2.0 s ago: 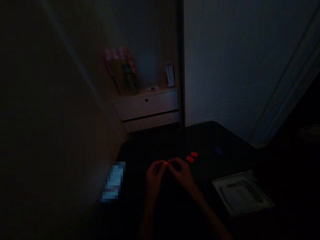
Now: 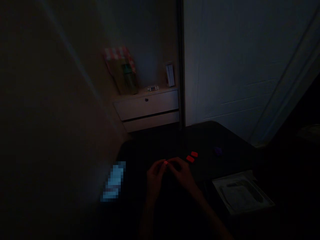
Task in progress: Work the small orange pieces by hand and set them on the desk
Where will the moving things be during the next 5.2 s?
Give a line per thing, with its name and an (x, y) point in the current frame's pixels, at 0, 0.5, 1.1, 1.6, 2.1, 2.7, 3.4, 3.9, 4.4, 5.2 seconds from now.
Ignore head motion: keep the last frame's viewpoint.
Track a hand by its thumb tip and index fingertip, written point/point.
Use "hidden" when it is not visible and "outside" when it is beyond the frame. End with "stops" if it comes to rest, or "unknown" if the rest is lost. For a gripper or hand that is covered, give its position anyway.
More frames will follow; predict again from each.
left hand: (166, 164)/(165, 161) (167, 164)/(165, 161) (165, 163)/(165, 163) (166, 164)/(165, 163) (158, 162)/(158, 160) (162, 163)/(164, 164) (165, 164)/(164, 162) (162, 163)/(162, 162) (167, 165)/(167, 162) (164, 163)/(165, 162)

